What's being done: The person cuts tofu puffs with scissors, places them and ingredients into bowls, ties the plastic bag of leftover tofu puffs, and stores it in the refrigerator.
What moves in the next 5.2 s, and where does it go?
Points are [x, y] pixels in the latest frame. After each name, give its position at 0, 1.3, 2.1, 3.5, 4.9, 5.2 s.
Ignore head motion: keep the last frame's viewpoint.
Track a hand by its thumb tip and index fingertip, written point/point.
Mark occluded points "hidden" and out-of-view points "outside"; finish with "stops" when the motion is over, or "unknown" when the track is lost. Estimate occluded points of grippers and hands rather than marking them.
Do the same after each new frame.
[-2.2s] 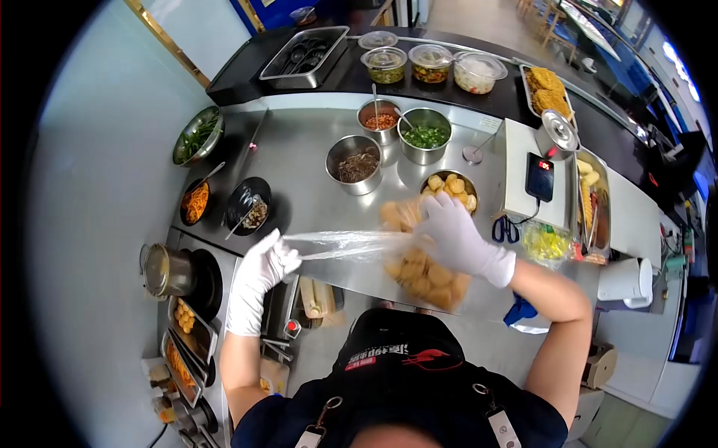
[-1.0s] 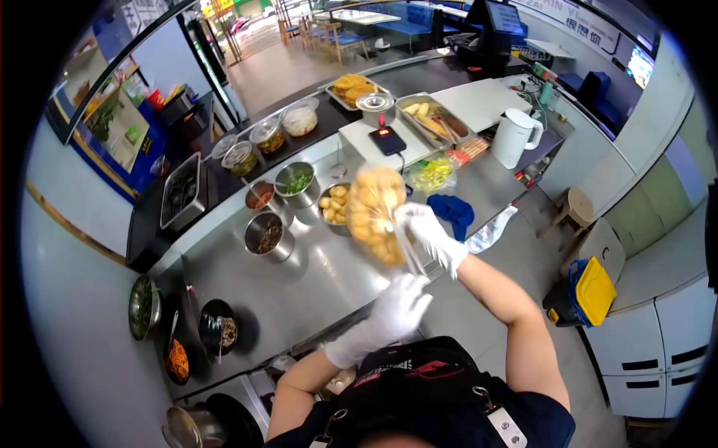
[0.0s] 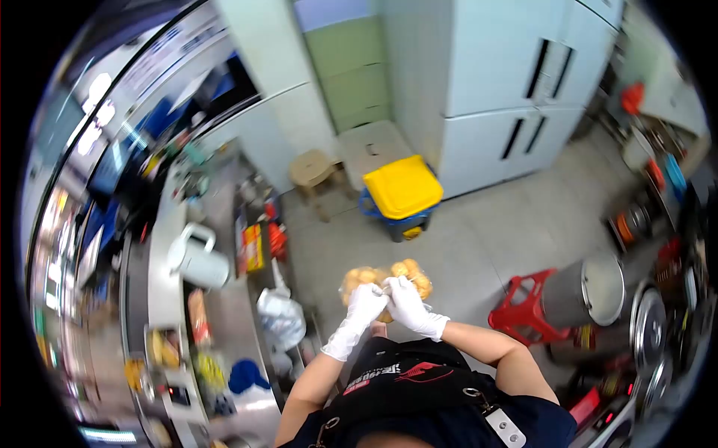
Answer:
clear plastic bag of tofu puffs: [385, 287] [554, 163] [580, 119] [580, 121] [518, 18] outside
left hand: [385, 297]/[381, 297] [557, 165]/[561, 161] [584, 120]/[585, 118] [585, 121]/[582, 113] unknown
right hand: [390, 297]/[387, 285] [558, 164]/[559, 164] [587, 119]/[587, 119] [588, 114]/[586, 109] [524, 2]/outside outside

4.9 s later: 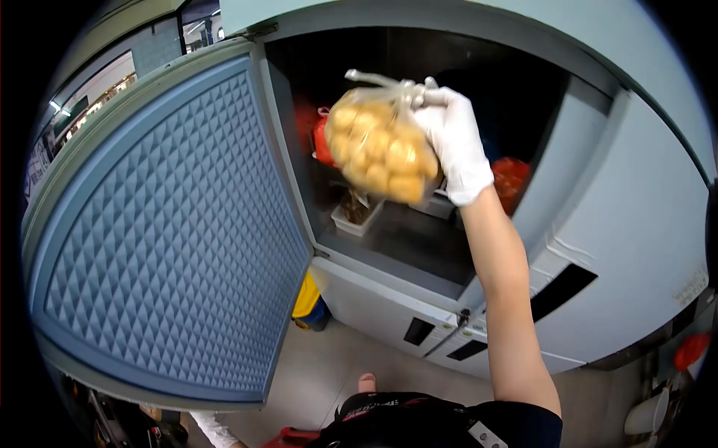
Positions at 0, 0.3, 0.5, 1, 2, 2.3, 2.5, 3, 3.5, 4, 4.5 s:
clear plastic bag of tofu puffs: [379, 146] [381, 78] [394, 104] stops
pale blue refrigerator door with quilted lining: hidden hidden hidden hidden hidden [195, 281] [231, 258] [223, 284] [178, 256] [189, 233] [202, 226]
right hand: [425, 97]/[428, 86] [395, 55]/[395, 47] [398, 76]/[397, 72] [391, 91]/[387, 92] [476, 335]/[471, 336] [511, 330]/[505, 331] [532, 308]/[524, 305] [537, 300]/[531, 298] [465, 324]/[463, 319] [433, 214]/[428, 218] [440, 183]/[435, 187]

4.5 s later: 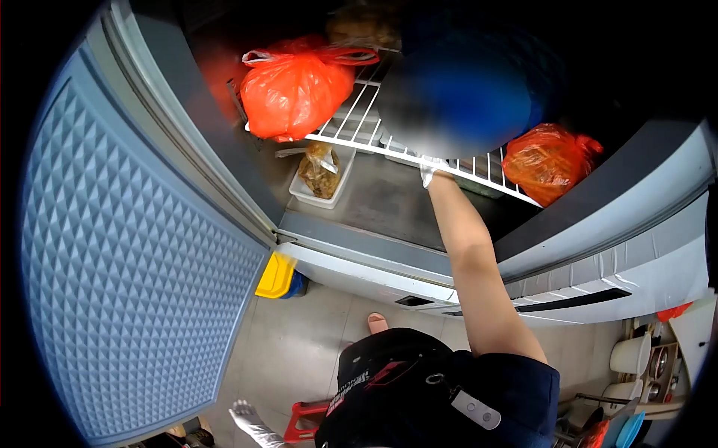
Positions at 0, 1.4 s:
left hand: [226, 409]/[233, 399] [233, 355]/[237, 350]
right hand: [429, 131]/[421, 135] [431, 150]/[426, 154]

